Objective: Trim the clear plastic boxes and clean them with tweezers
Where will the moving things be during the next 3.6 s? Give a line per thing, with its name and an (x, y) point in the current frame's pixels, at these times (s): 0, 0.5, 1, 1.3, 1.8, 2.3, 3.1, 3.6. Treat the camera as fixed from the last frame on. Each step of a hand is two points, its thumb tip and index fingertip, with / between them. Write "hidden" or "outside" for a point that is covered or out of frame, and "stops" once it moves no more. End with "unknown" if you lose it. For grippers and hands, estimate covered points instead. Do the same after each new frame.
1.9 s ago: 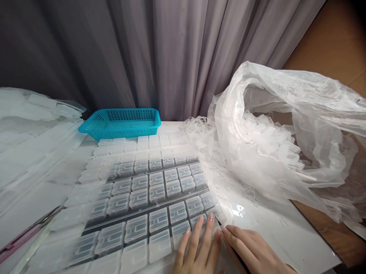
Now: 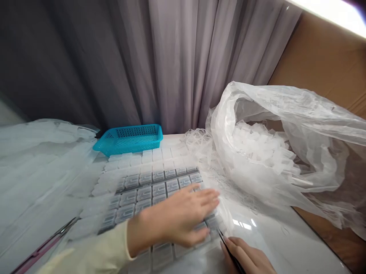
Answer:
black tweezers: hidden hidden (222, 236) (219, 235) (257, 221) (236, 202) (235, 206) (225, 213)
left hand: (207, 226)/(222, 198) (221, 237)/(230, 215) (218, 239)/(227, 229) (219, 243)/(227, 228) (218, 261)/(223, 213) (206, 254)/(214, 217) (201, 236)/(213, 212) (200, 237)/(213, 212)

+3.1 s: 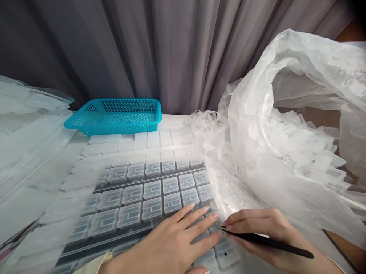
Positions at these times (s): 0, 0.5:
black tweezers: (266, 241) (257, 266)
right hand: (235, 240)/(224, 240) outside/(225, 247)

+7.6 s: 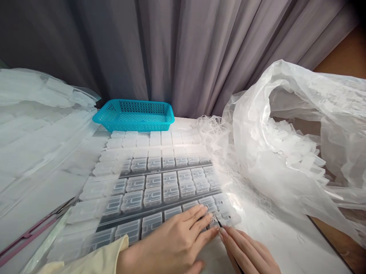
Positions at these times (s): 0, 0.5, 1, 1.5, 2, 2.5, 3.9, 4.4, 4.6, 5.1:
black tweezers: hidden hidden hidden (278, 217) (276, 199) (224, 204) (207, 211) (220, 204) (224, 202) (236, 196)
left hand: (207, 265)/(219, 229) (212, 268)/(225, 238) (213, 270)/(225, 234) (208, 250)/(227, 237) (207, 249)/(220, 214) (179, 245)/(193, 209) (177, 236)/(193, 208) (177, 237)/(192, 207) (179, 235)/(192, 205) (176, 237)/(194, 209)

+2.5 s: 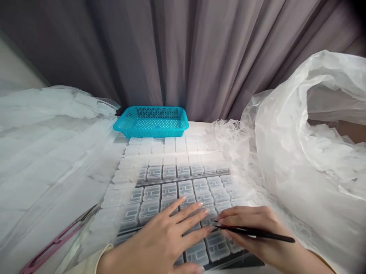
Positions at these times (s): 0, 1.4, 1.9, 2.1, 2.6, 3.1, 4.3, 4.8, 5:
black tweezers: (254, 232) (234, 240) (249, 233) (256, 230) (271, 224) (277, 254) (256, 270) (259, 247) (260, 238)
left hand: (200, 273)/(215, 229) (197, 260)/(214, 228) (197, 261)/(213, 226) (200, 260)/(213, 225) (195, 260)/(215, 229) (196, 260)/(215, 232) outside/(220, 262) outside/(219, 260) outside/(218, 261)
right hand: (227, 234)/(217, 229) (230, 241)/(215, 233) unknown

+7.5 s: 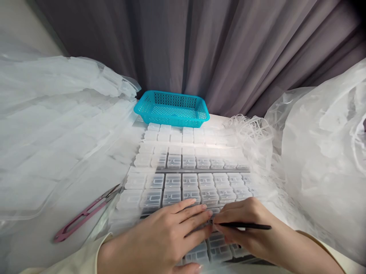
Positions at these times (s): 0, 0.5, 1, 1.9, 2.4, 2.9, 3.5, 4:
black tweezers: (242, 225) (263, 232) (289, 241) hidden hidden (268, 262) (272, 256) (265, 260)

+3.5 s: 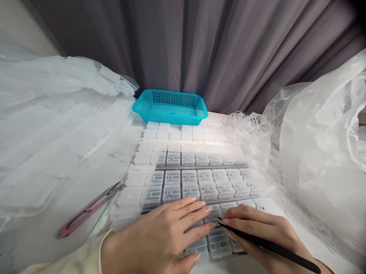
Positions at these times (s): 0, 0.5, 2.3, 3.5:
black tweezers: (268, 245) (260, 249) hidden outside
left hand: (202, 255)/(215, 226) (202, 255)/(214, 226) (203, 240)/(218, 226) unknown

